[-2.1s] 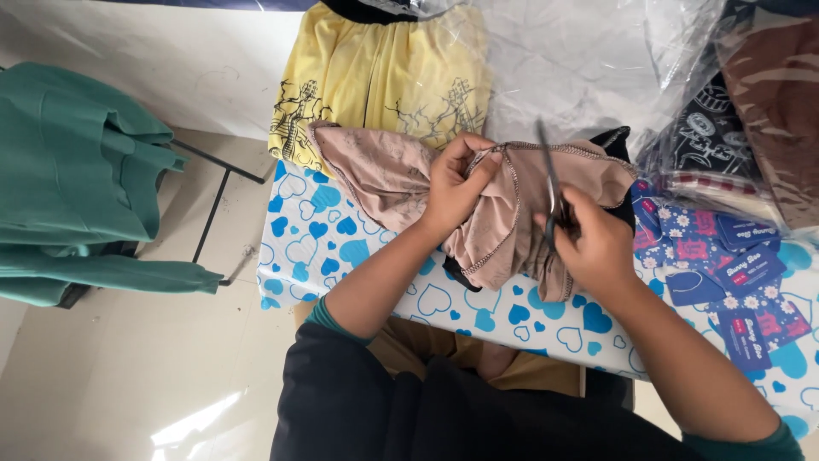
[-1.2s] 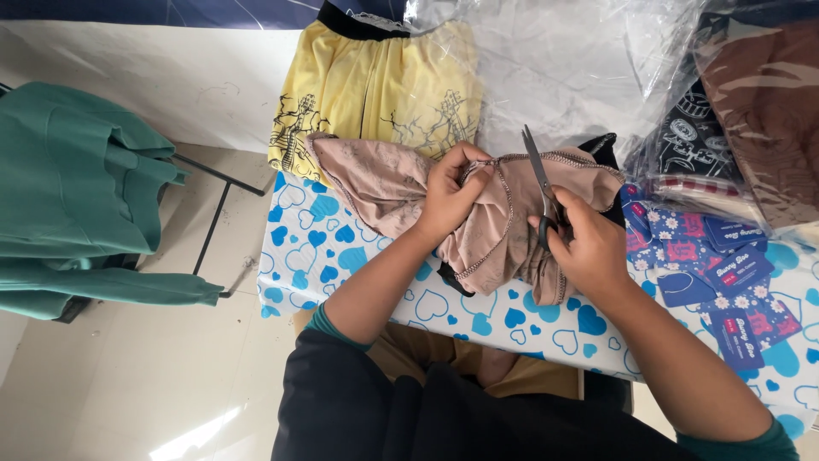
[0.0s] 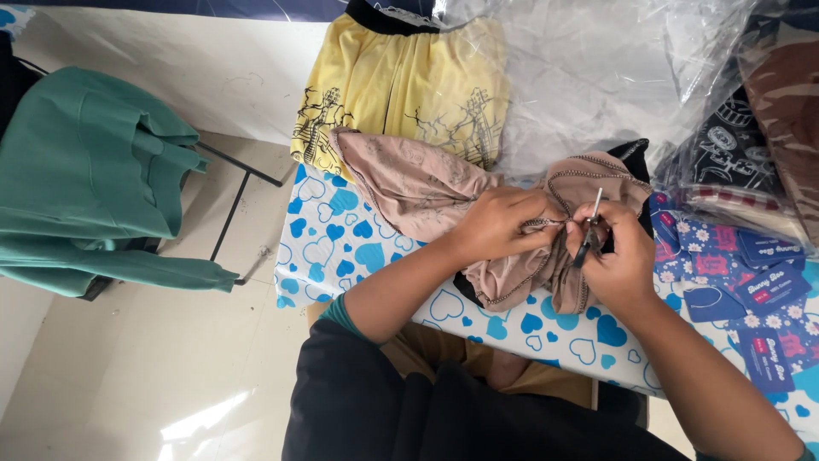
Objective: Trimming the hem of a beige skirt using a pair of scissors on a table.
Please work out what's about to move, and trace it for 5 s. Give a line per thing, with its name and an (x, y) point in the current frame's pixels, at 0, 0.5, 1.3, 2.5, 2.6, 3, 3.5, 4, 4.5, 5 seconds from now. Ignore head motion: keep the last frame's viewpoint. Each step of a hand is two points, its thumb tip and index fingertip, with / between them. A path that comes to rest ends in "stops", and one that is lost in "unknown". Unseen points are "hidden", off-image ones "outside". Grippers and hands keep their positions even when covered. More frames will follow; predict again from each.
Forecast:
beige skirt with black waistband: (505, 260) (504, 247) (510, 226) (509, 222) (509, 222) (508, 220) (498, 252) (503, 252) (510, 252) (510, 255)
black-handled scissors: (590, 228) (595, 223) (598, 192) (562, 196) (563, 196) (569, 262) (565, 229) (602, 199) (597, 198) (581, 211)
left hand: (560, 226)/(547, 222) (548, 215)/(552, 203) (523, 184)/(531, 180) (522, 176)/(517, 171) (524, 174)/(521, 171) (527, 171)/(524, 174) (549, 233)/(540, 216) (551, 228)/(549, 209) (549, 214)/(554, 208) (550, 223)/(558, 219)
right hand: (573, 217)/(586, 209) (569, 221)/(589, 207) (573, 219)/(599, 190) (571, 227)/(575, 195) (573, 225)/(576, 195) (573, 257)/(567, 233) (564, 234)/(569, 206) (573, 211)/(593, 187) (570, 215)/(590, 188) (560, 221)/(578, 200)

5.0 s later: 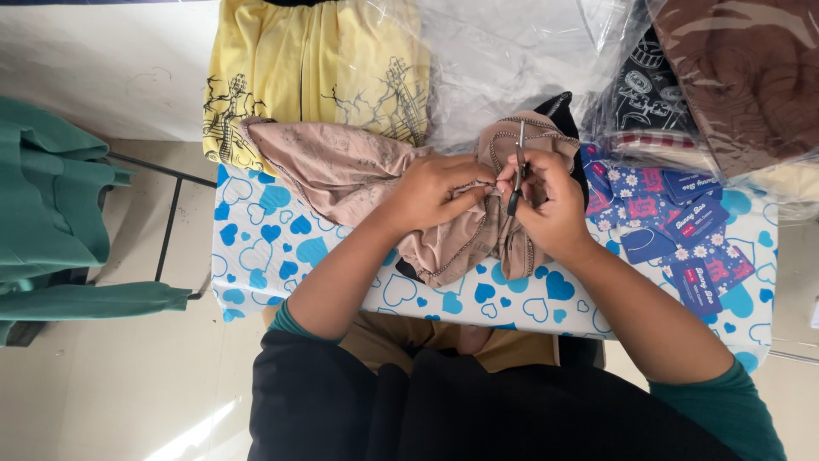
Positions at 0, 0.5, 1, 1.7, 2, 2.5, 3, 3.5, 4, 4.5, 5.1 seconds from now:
beige skirt with black waistband: (454, 227) (454, 227) (445, 205) (439, 210) (441, 213) stops
black-handled scissors: (518, 170) (531, 160) (506, 177) (537, 198) (539, 205) (534, 204) (529, 203) (525, 200) (515, 202) stops
left hand: (488, 188)/(495, 182) (489, 190)/(494, 182) (466, 157)/(474, 154) (451, 174)/(453, 173) (453, 179)/(454, 178) (458, 181)/(450, 181) (455, 183)/(449, 182) (454, 183)/(451, 182) (456, 186)/(452, 185) stops
right hand: (499, 184)/(513, 159) (504, 180)/(517, 160) (501, 220)/(505, 181) (579, 226)/(541, 232) (578, 229)/(541, 237) (568, 234)/(536, 235) (549, 237)/(522, 222) (543, 235)/(515, 220) (532, 241)/(506, 222) (529, 239)/(511, 225) (528, 243)/(512, 228)

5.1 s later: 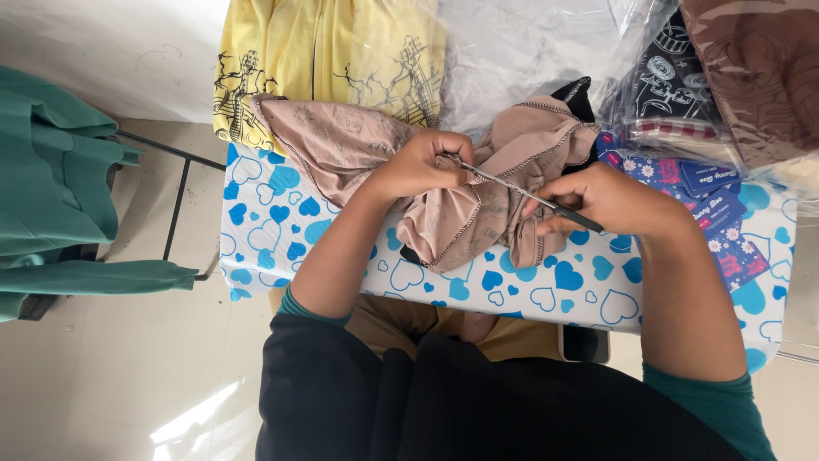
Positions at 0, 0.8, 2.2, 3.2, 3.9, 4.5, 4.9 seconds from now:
beige skirt with black waistband: (450, 205) (449, 205) (454, 180) (453, 176) (462, 159) (462, 170) (440, 166)
black-handled scissors: (530, 195) (525, 195) (568, 142) (543, 171) (535, 200) (521, 199) (539, 181)
left hand: (472, 177)/(464, 176) (466, 178)/(469, 179) (448, 119)/(457, 95) (457, 115)/(459, 89) (468, 129)/(430, 43) (482, 137)/(452, 67) (426, 262)/(437, 277)
right hand: (541, 233)/(525, 218) (532, 241)/(526, 217) (530, 166)/(546, 139) (501, 206)/(515, 176) (488, 212)/(520, 179) (495, 203)/(507, 185) (510, 191)/(524, 173)

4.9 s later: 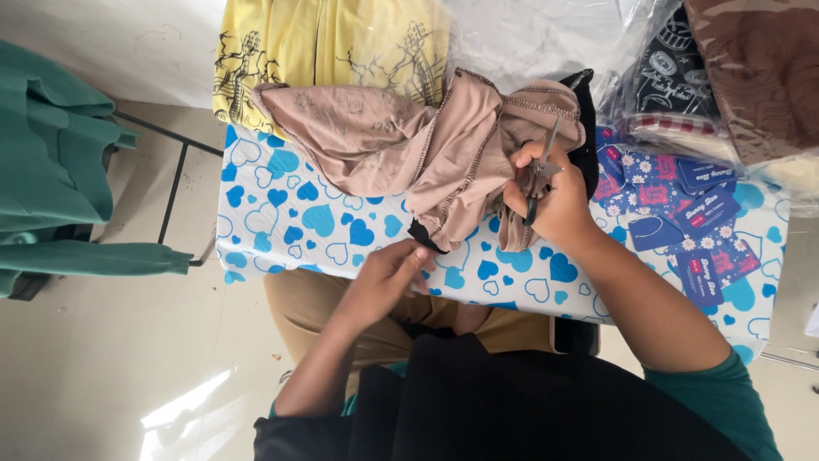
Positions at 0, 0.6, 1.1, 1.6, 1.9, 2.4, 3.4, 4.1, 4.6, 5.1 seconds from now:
beige skirt with black waistband: (442, 154) (442, 166) (450, 201) (464, 188) (463, 211) (475, 209) (478, 216) stops
black-handled scissors: (539, 173) (559, 170) (522, 178) (590, 89) (501, 144) (527, 145) (510, 158) (510, 159) (502, 170) (492, 175)
left hand: (424, 249)/(435, 264) (425, 208)/(388, 154) (438, 237)/(407, 169) (402, 152)/(390, 111) (401, 154)/(400, 115) (421, 180)/(408, 158) (434, 196)/(413, 155) (436, 195)/(416, 156) (430, 195)/(414, 158) (444, 186)/(434, 145)
right hand: (510, 182)/(524, 164) (501, 189)/(528, 162) (496, 180)/(507, 154) (551, 141)/(601, 83) (525, 164)/(517, 125) (582, 167)/(559, 129) (567, 171)/(550, 149) (564, 173)/(546, 153) (549, 191)/(545, 173) (537, 206)/(518, 181)

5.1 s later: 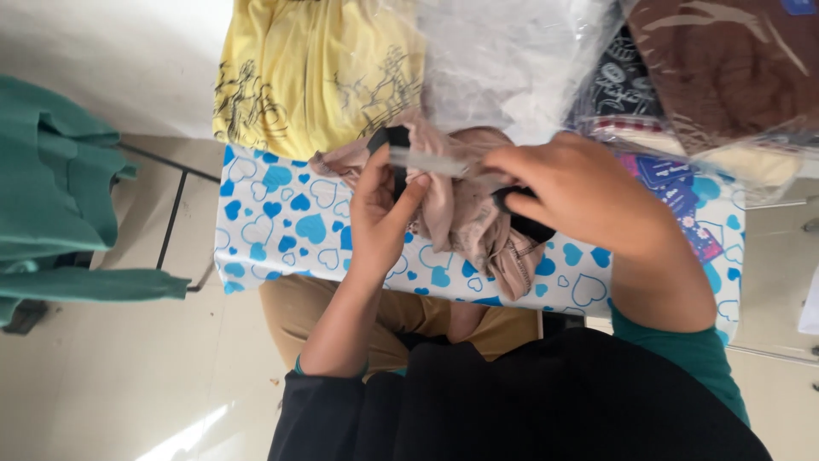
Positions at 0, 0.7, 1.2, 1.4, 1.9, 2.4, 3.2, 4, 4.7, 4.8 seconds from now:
beige skirt with black waistband: (454, 205) (445, 175) (443, 183) (439, 190) (465, 206) (471, 210) (478, 203) (461, 203) (472, 203) (479, 191)
black-handled scissors: (466, 169) (441, 205) (506, 239) (530, 222) (645, 198) (528, 238) (517, 173) (516, 178) (554, 239) (581, 224)
left hand: (421, 177)/(410, 141) (438, 192)/(420, 157) (400, 176)/(408, 169) (385, 190)/(390, 173) (412, 223)/(399, 185) (432, 183)/(401, 157) (451, 202)/(427, 158) (415, 199)/(397, 169) (430, 256)/(419, 249) (413, 244)/(408, 239)
right hand: (508, 194)/(489, 173) (494, 223)/(453, 182) (481, 250)/(513, 209) (501, 220)/(540, 196) (589, 187)/(634, 183) (510, 238)/(533, 199) (519, 205)/(526, 190) (514, 227)/(532, 184) (538, 253)/(557, 222) (557, 237)/(583, 210)

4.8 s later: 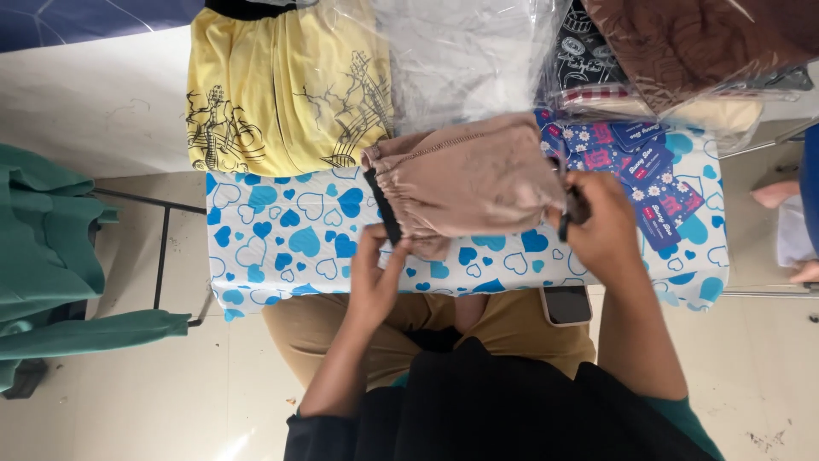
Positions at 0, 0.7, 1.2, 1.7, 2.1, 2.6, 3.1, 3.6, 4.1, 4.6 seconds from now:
beige skirt with black waistband: (463, 182) (446, 178) (450, 182) (442, 181) (442, 187) (441, 186) (438, 185) (439, 183) (431, 183) (441, 190)
black-handled scissors: (566, 199) (564, 165) (520, 221) (477, 211) (485, 209) (484, 215) (484, 211) (462, 196) (458, 180) (488, 218)
left hand: (407, 243)/(401, 240) (369, 178)/(375, 163) (355, 173)/(360, 156) (407, 221)/(381, 168) (409, 212)/(389, 174) (413, 219)/(370, 188) (377, 213)/(370, 197) (402, 208)/(394, 202) (402, 216)/(386, 197) (406, 199)/(392, 207)
right hand: (545, 214)/(566, 185) (524, 171)/(544, 147) (511, 254)/(524, 214) (489, 233)/(489, 205) (485, 235)/(491, 203) (487, 239)/(488, 207) (487, 238)/(491, 206) (446, 207)/(460, 181) (434, 191)/(444, 175) (461, 224)/(471, 208)

